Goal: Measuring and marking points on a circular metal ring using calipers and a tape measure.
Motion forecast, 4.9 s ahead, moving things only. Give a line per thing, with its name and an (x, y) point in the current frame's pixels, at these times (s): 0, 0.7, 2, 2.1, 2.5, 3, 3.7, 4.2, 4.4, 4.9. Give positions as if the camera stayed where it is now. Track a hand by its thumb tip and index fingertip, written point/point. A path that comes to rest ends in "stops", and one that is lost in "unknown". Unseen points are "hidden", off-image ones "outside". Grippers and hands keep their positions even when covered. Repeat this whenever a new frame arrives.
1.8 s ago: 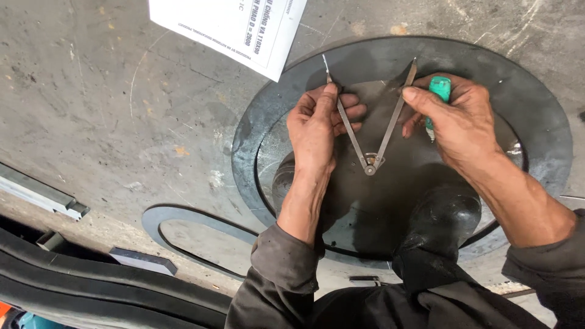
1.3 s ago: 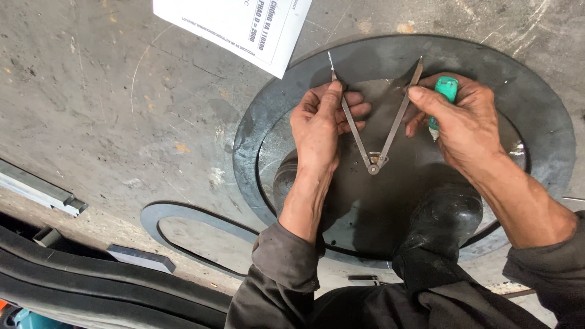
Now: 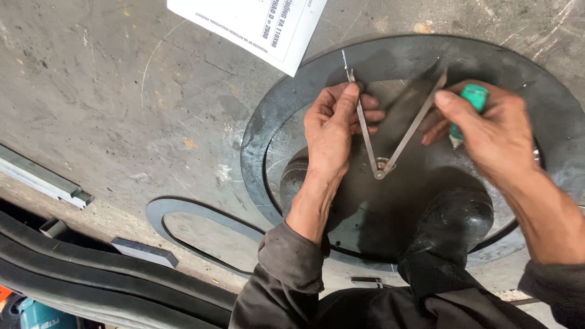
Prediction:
metal divider calipers: (386, 152) (375, 154) (374, 157) (375, 156) (374, 156) (373, 156) (372, 157) (372, 155) stops
green correction pen: (469, 107) (491, 59) (481, 66) (482, 65) (482, 66) (483, 66) (478, 70) outside (575, 113) (570, 104)
left hand: (350, 87)/(358, 89) (370, 104)/(374, 106) (370, 105)/(374, 109) (371, 104)/(374, 108) (370, 105)/(373, 108) (369, 105)/(373, 108) (369, 104)/(372, 108) (371, 103)/(373, 106) (374, 104)/(373, 108) (377, 102)/(376, 106)
right hand: (439, 97)/(436, 107) (463, 66)/(475, 52) (454, 68)/(465, 60) (454, 69)/(464, 61) (453, 71)/(463, 62) (455, 70)/(466, 61) (450, 73)/(459, 65) (579, 121)/outside (544, 108)/(569, 102) (541, 101)/(557, 95)

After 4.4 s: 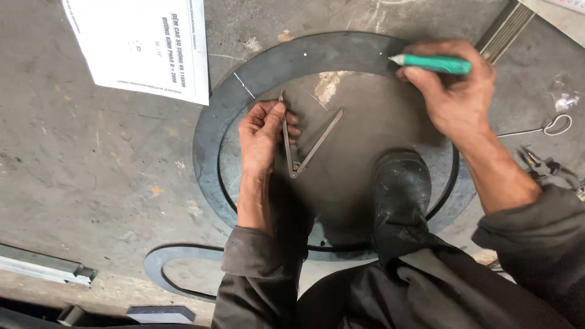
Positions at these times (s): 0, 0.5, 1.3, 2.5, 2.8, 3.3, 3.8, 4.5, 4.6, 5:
green correction pen: (432, 63) (421, 57) (420, 59) (492, 104) (482, 93) (484, 94) (482, 96) stops
left hand: (281, 106)/(285, 109) (281, 104)/(286, 107) (280, 103)/(285, 107) (284, 97)/(288, 101) stops
right hand: (409, 66)/(423, 55) (400, 61)/(407, 53) (398, 61)/(406, 53) (473, 101)/(488, 96) (459, 91)/(473, 86) (461, 91)/(473, 88) (459, 94)/(471, 90) stops

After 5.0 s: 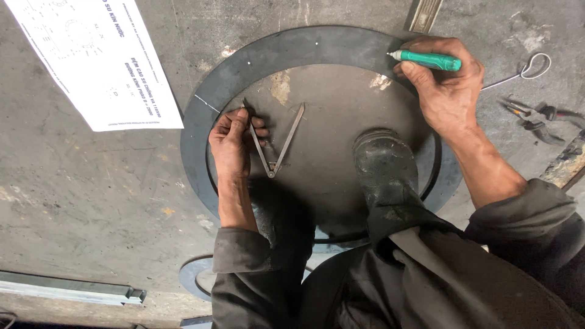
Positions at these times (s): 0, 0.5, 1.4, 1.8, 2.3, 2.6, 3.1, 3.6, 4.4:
green correction pen: (426, 59) (505, 104) (487, 95) stops
left hand: (241, 111)/(248, 115) (246, 105)/(252, 108) stops
right hand: (404, 63)/(415, 56) (484, 102)/(496, 98) (465, 93)/(480, 86) (463, 93)/(475, 88) stops

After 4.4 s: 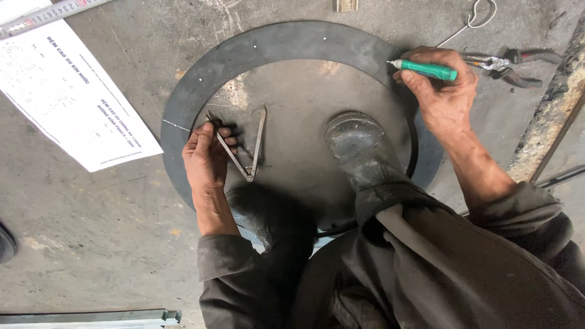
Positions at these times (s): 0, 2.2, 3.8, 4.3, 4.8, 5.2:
green correction pen: (425, 69) hidden (157, 97) (150, 110) (144, 122) (146, 121)
white measuring tape: (55, 13) hidden (202, 127) (201, 123) (208, 141) (210, 142)
left hand: (206, 127)/(214, 127) (120, 133)/(65, 122) (176, 190)/(175, 182) (178, 182)/(182, 182) stops

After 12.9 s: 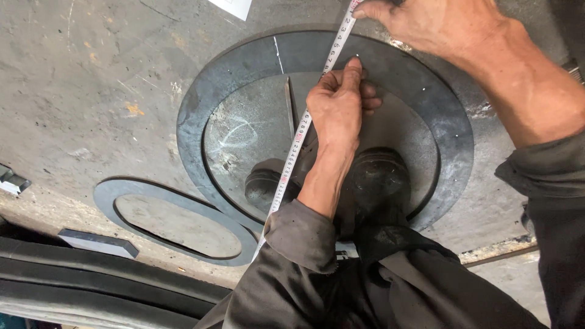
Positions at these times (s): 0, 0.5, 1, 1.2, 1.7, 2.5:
green correction pen: hidden (499, 6) (420, 34) (415, 38) (437, 24) (428, 21)
white measuring tape: hidden (311, 116) (313, 91) (314, 99) (317, 95) (320, 88)
left hand: (356, 61)/(363, 77) (364, 56)/(369, 72) (365, 61)/(370, 77) (363, 60)/(369, 74) (375, 33)/(378, 58) (367, 43)/(375, 61)

